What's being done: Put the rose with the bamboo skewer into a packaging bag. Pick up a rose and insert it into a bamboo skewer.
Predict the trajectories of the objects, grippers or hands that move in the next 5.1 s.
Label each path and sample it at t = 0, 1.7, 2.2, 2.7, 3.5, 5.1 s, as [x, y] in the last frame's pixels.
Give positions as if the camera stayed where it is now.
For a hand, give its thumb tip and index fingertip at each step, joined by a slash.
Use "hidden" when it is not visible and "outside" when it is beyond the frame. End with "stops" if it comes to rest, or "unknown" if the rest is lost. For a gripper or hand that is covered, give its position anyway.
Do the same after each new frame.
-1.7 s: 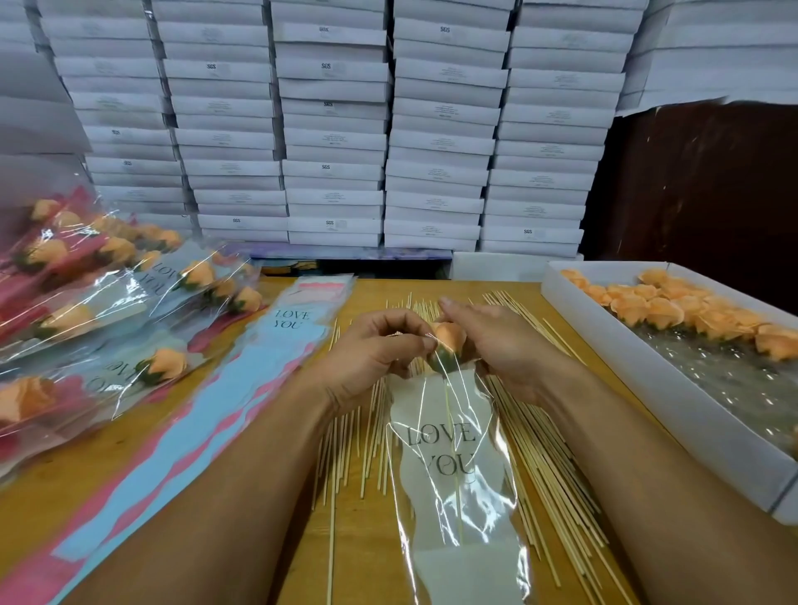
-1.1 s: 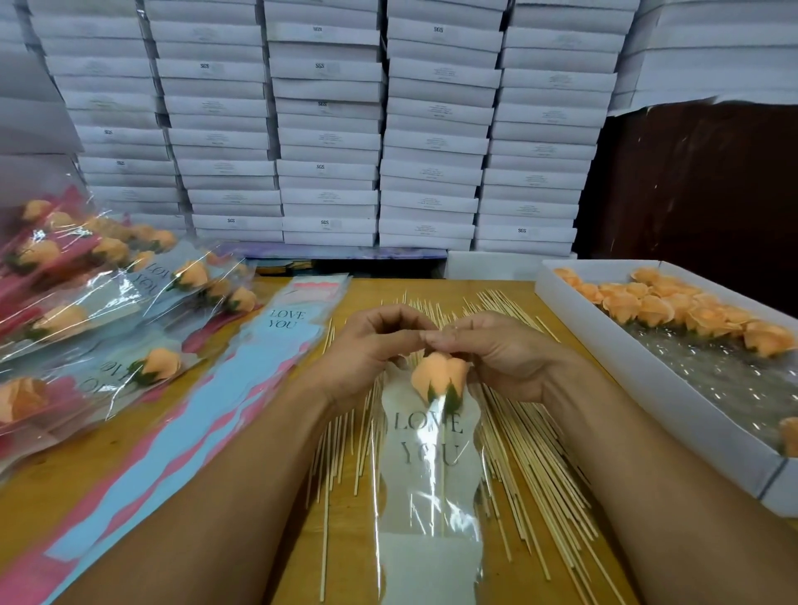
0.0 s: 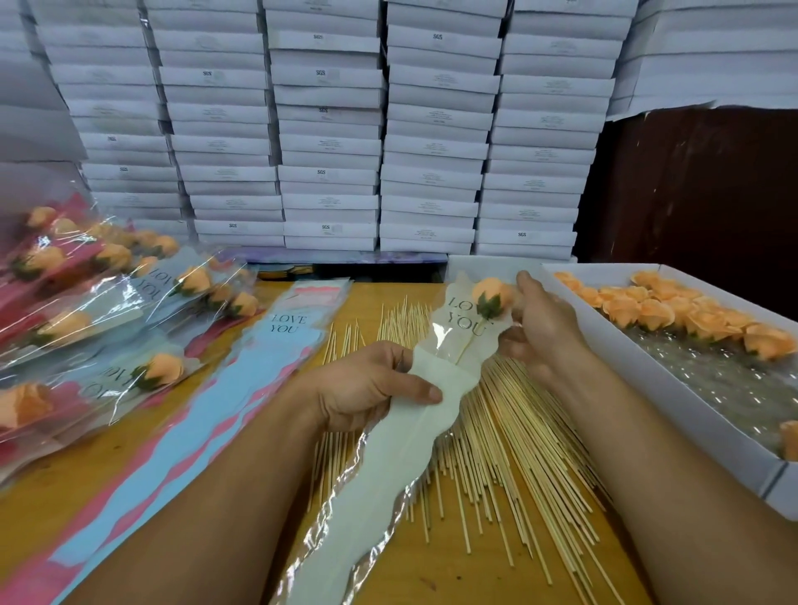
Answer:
orange rose on a bamboo skewer: [491, 298] hidden hidden hidden [65, 211] [65, 211]
right hand: [515, 274]/[497, 293] [306, 461]/[298, 467] [309, 462]/[301, 467] [353, 401]/[339, 407] [493, 338]/[489, 351] [719, 444]/[722, 425]

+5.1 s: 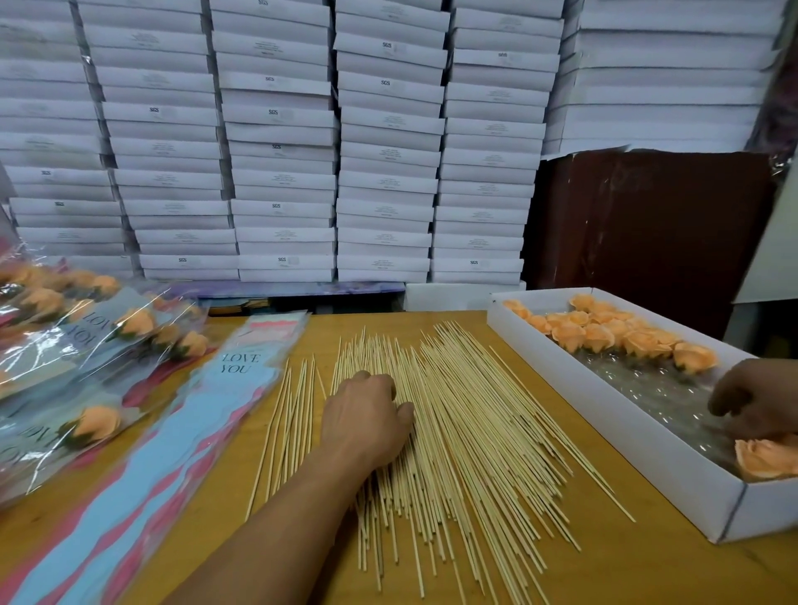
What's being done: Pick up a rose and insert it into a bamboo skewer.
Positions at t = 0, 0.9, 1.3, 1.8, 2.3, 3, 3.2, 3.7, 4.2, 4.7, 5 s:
orange rose head: hidden [462, 353] [400, 366] [381, 360] [375, 358] [356, 344] [354, 329] [358, 310] [354, 308] [309, 348] [307, 355]
bamboo skewer: hidden hidden hidden hidden [498, 479] [496, 482] [472, 477] [451, 455] [438, 451] [466, 448] [434, 539]
left hand: [409, 394]/[391, 389] [459, 392]/[442, 348] [413, 369]/[404, 371] [395, 359]/[362, 330] [386, 356]/[367, 318] [355, 336]/[357, 330] [351, 322]/[357, 316] [353, 308]/[359, 299] [349, 307]/[356, 296] [310, 341]/[299, 331] [307, 347]/[297, 338]
right hand: [656, 456]/[657, 438] [449, 379]/[457, 336] [412, 354]/[413, 370] [434, 395]/[445, 392] [437, 382]/[439, 388] [391, 360]/[376, 355] [381, 358]/[365, 339] [377, 349]/[359, 331] [385, 344]/[366, 340] [476, 389]/[480, 405] [425, 427]/[373, 420]

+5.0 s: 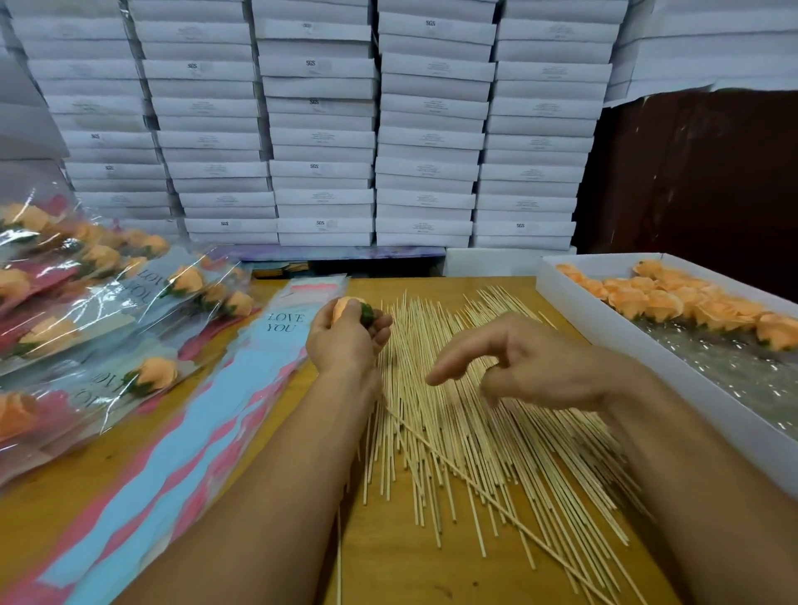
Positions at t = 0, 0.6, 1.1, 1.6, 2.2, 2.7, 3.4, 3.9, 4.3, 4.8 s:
orange rose head: [353, 313] [359, 310] [358, 310] [360, 309] [359, 308] [362, 302] [472, 293] [399, 266] [417, 262] [418, 263]
bamboo skewer: hidden hidden hidden hidden [474, 445] [477, 424] [419, 460] [481, 423] stops
left hand: [353, 305]/[343, 296] [358, 303]/[349, 293] [359, 304]/[349, 294] [359, 304]/[348, 295] [358, 302]/[346, 292] [362, 294]/[352, 282] [461, 296]/[479, 276] [396, 266]/[408, 259] [416, 265]/[423, 252] [417, 267]/[422, 248]
right hand: [481, 388]/[427, 378] [481, 464]/[468, 438] [496, 509]/[462, 491] [473, 525]/[462, 510] [412, 414]/[445, 422] [435, 402]/[448, 417] [478, 303]/[476, 311] [433, 311]/[401, 304] [430, 310]/[397, 292] [429, 311]/[398, 291]

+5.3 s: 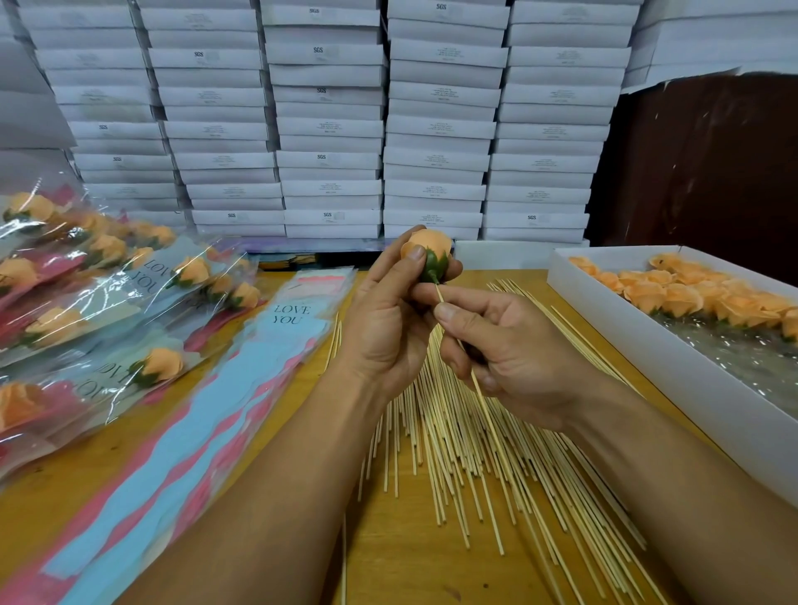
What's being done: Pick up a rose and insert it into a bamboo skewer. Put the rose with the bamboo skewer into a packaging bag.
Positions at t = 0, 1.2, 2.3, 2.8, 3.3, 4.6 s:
orange rose head: [429, 253] [433, 263] [448, 288] [455, 295] [452, 298] [469, 295]
bamboo skewer: [487, 418] [499, 420] [507, 421] [512, 415] [514, 418] [534, 430]
light blue LOVE YOU packaging bag: [209, 413] [209, 413] [209, 413] [253, 392] [252, 386] [388, 528]
left hand: [428, 256]/[432, 236] [435, 266]/[434, 241] [411, 281]/[393, 283] [336, 338]/[299, 338] [296, 314]/[286, 334] [469, 361]/[467, 359]
right hand: [438, 306]/[405, 283] [443, 304]/[412, 308] [463, 322]/[434, 325] [468, 327]/[449, 338] [469, 331]/[449, 339] [447, 341]/[446, 359]

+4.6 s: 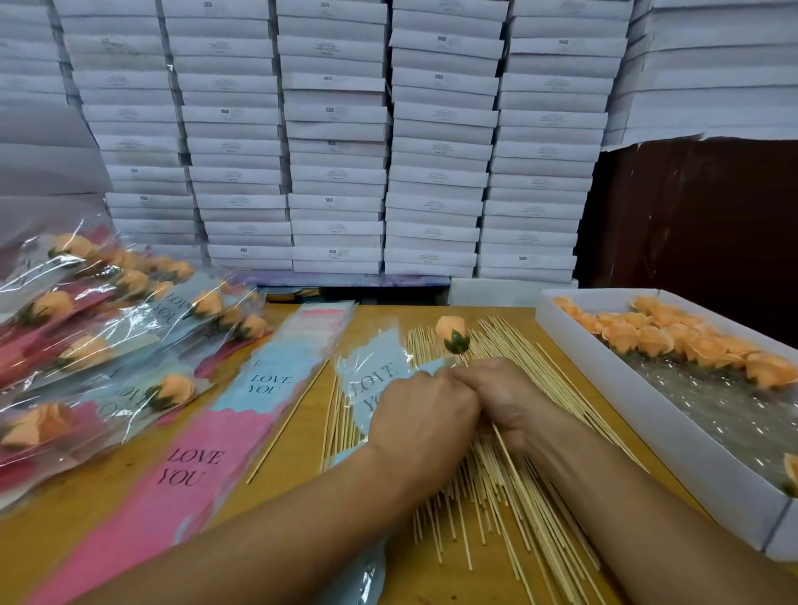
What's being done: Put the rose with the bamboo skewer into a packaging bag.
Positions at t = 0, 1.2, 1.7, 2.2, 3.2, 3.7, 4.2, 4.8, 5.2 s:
orange rose head: [453, 333] [450, 309] [450, 292] [488, 299] [446, 322] [432, 337] [430, 351] [528, 203] [516, 214]
bamboo skewer: [509, 459] [507, 445] [515, 437] [518, 441] [500, 436] [496, 443] [507, 448] [473, 312] [468, 325]
light blue LOVE YOU packaging bag: [364, 530] [417, 481] [448, 475] [351, 459] [411, 494] [376, 501] [383, 514] [360, 526] [359, 518]
light blue LOVE YOU packaging bag: [368, 449] [332, 470] stops
left hand: [450, 394]/[450, 391] [391, 313]/[401, 377] [485, 333]/[462, 322] [404, 362]/[419, 373] [433, 361]/[402, 331] [421, 374]/[402, 317] [411, 364]/[405, 366] [430, 407]/[436, 424] [425, 404]/[431, 421]
right hand: [433, 375]/[431, 391] [436, 360]/[430, 361] [459, 316]/[429, 326] [450, 333]/[462, 324] [428, 373]/[430, 384] [417, 391]/[432, 400] [417, 378]/[427, 404] [514, 241]/[491, 241] [504, 251]/[482, 253]

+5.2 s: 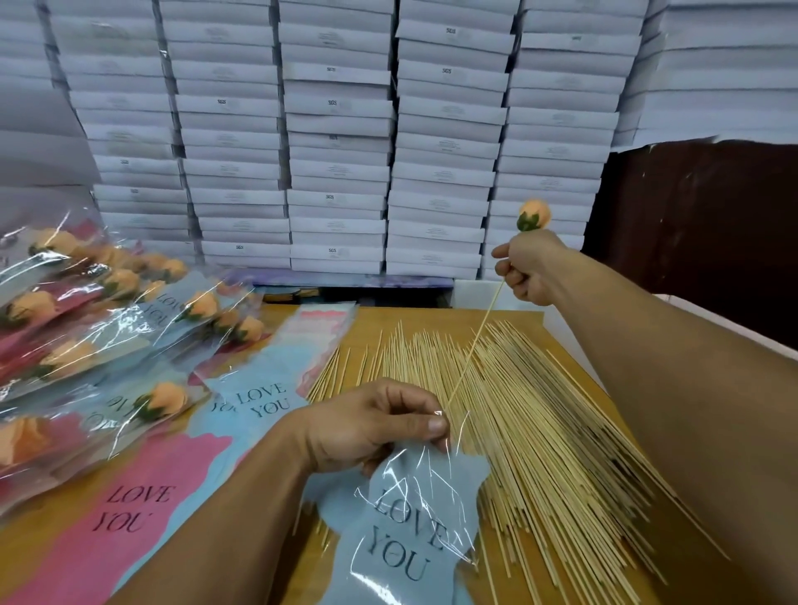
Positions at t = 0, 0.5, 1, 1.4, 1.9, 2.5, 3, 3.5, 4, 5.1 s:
orange rose head: [534, 216] [493, 252] [436, 314] [452, 329] [441, 352] [444, 393] [446, 415] [504, 365] [503, 364] [344, 279]
bamboo skewer: [480, 332] [464, 360] [418, 453] [430, 472] [443, 484] [443, 515] [426, 534] [489, 434] [476, 448] [356, 368]
light blue LOVE YOU packaging bag: [393, 580] [393, 572] [413, 556] [420, 576] [435, 558] [437, 558] [412, 565] [430, 519] [436, 531] [369, 453]
left hand: [444, 422]/[450, 441] [444, 404]/[441, 421] [426, 368]/[439, 376] [449, 384]/[453, 402] [453, 379]/[434, 395] [445, 351]/[431, 375] [455, 356]/[451, 373] [477, 382]/[492, 420] [476, 475]/[502, 462] [368, 338]/[376, 346]
right hand: [519, 255]/[496, 256] [479, 292]/[460, 295] [422, 345]/[399, 359] [471, 317]/[464, 304] [448, 344]/[449, 339] [427, 355]/[431, 373] [436, 388]/[451, 391] [502, 336]/[493, 350] [505, 337]/[498, 344] [382, 496]/[405, 516]

